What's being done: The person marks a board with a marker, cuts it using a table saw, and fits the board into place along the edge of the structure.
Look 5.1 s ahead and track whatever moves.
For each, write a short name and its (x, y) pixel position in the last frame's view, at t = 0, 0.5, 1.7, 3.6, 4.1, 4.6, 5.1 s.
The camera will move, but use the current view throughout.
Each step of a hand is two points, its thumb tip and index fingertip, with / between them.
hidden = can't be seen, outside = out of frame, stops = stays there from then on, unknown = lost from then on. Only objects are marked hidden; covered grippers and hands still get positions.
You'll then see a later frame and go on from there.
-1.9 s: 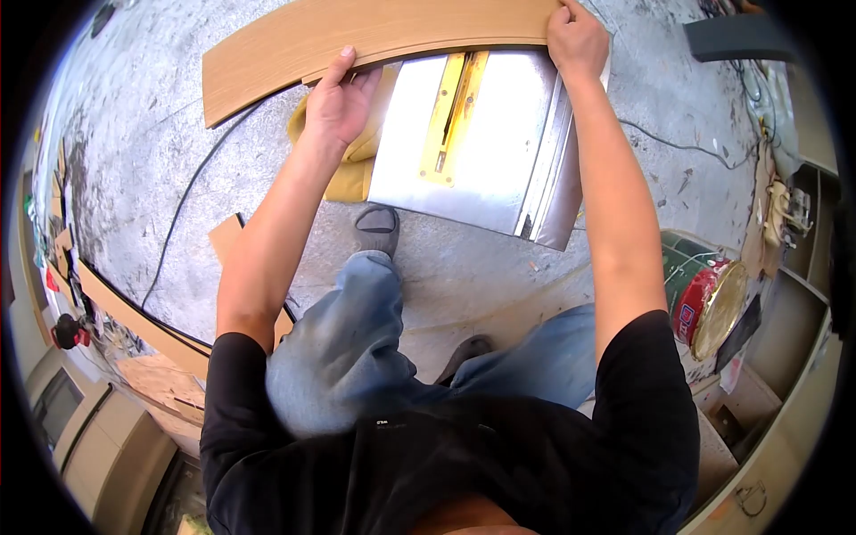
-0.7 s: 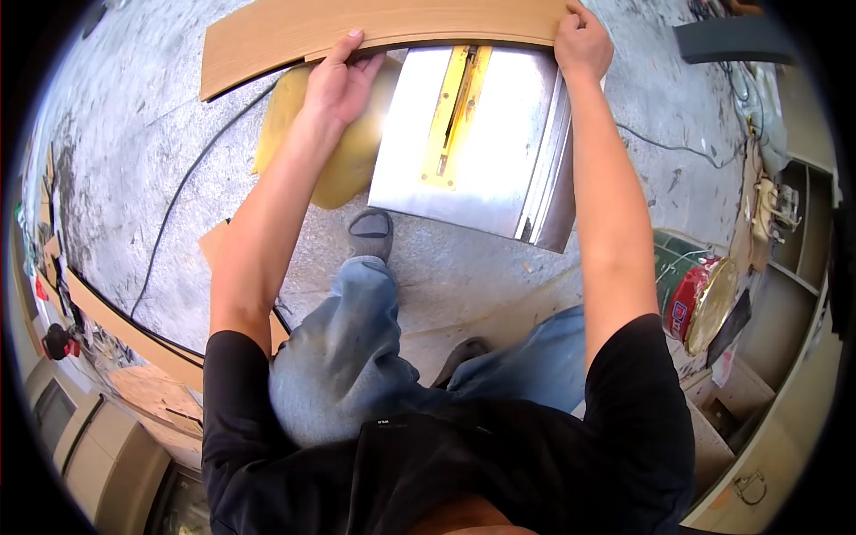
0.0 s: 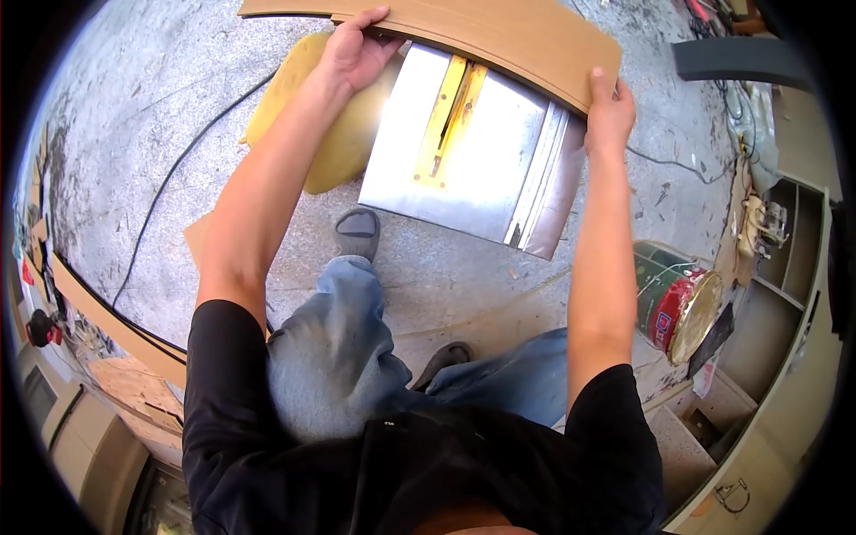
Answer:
tan wood-grain composite board: (461, 23) (499, 31) (484, 20) hidden hidden (545, 126) (549, 143)
left hand: (378, 8)/(390, 8) outside outside unknown
right hand: (599, 70)/(607, 76) (589, 81)/(614, 89) (587, 109)/(620, 116) unknown

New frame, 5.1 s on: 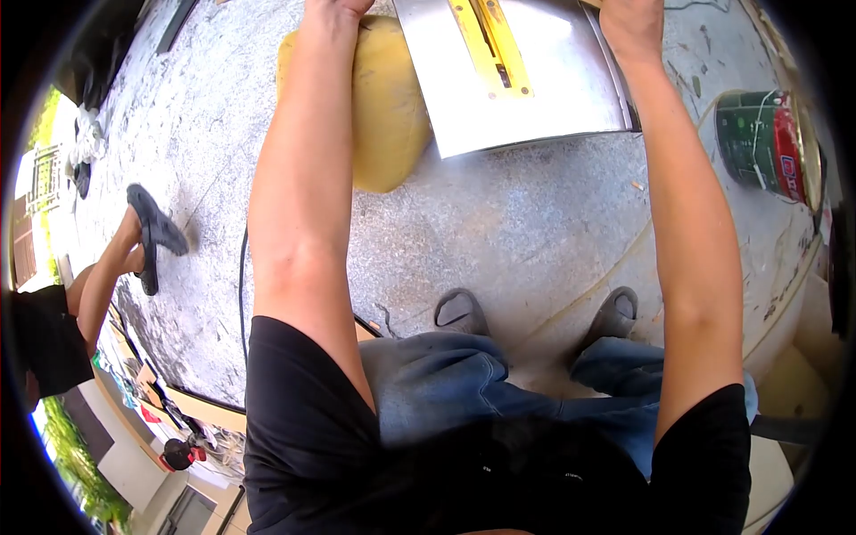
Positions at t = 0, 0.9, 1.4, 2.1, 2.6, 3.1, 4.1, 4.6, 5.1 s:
tan wood-grain composite board: (591, 3) outside outside outside outside outside outside stops

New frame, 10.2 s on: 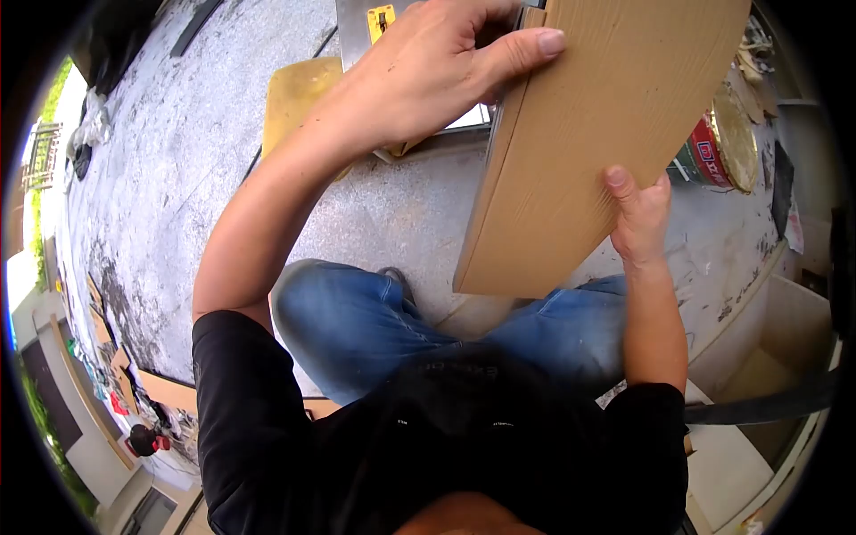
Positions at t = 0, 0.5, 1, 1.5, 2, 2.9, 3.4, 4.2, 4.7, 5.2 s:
tan wood-grain composite board: (615, 94) (618, 97) (564, 114) (583, 139) (549, 84) (443, 127) (308, 183) (289, 298) (96, 409) (103, 459)
thin tan and black offcut strip: hidden (499, 133) (440, 170) (336, 222) hidden hidden (456, 168) (456, 168) (456, 168) hidden
left hand: (549, 36)/(508, 61) (566, 16)/(527, 58) (432, 17)/(462, 60) (411, 147)/(404, 130) (417, 128)/(429, 93) (402, 151)/(364, 120) (367, 165)/(357, 164) (296, 283)/(294, 283) (112, 467)/(107, 455) (107, 500)/(113, 499)
right hand: (612, 163)/(607, 122) (624, 160)/(613, 124) (584, 185)/(574, 151) (614, 142)/(595, 110) (562, 123)/(573, 91) (418, 59)/(442, 37) outside outside outside/(628, 478) unknown

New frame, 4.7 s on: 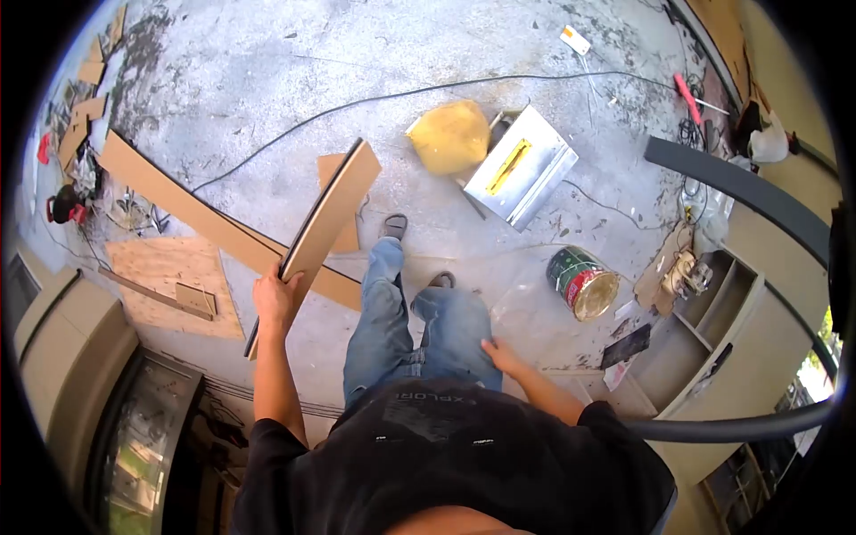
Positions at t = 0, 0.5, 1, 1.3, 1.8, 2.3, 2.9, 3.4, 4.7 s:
tan wood-grain composite board: (314, 238) (256, 264) (227, 70) outside hidden hidden hidden hidden hidden
left hand: (305, 277)/(289, 266) (244, 300)/(223, 297) (188, 135)/(170, 144) outside/(159, 6) unknown
right hand: (483, 341)/(488, 341) (507, 294)/(503, 300) (518, 95)/(514, 113) outside unknown

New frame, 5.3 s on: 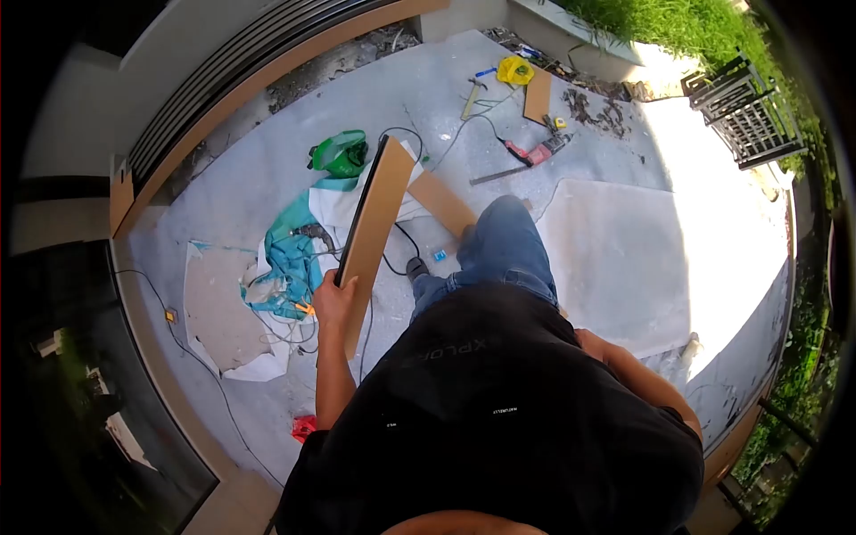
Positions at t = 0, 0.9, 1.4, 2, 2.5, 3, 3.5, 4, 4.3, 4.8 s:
tan wood-grain composite board: (368, 241) outside outside outside outside outside outside outside outside outside
left hand: (354, 277)/(339, 272) outside outside outside stops
right hand: (559, 348)/(553, 340) outside/(487, 3) outside outside outside outside outside stops

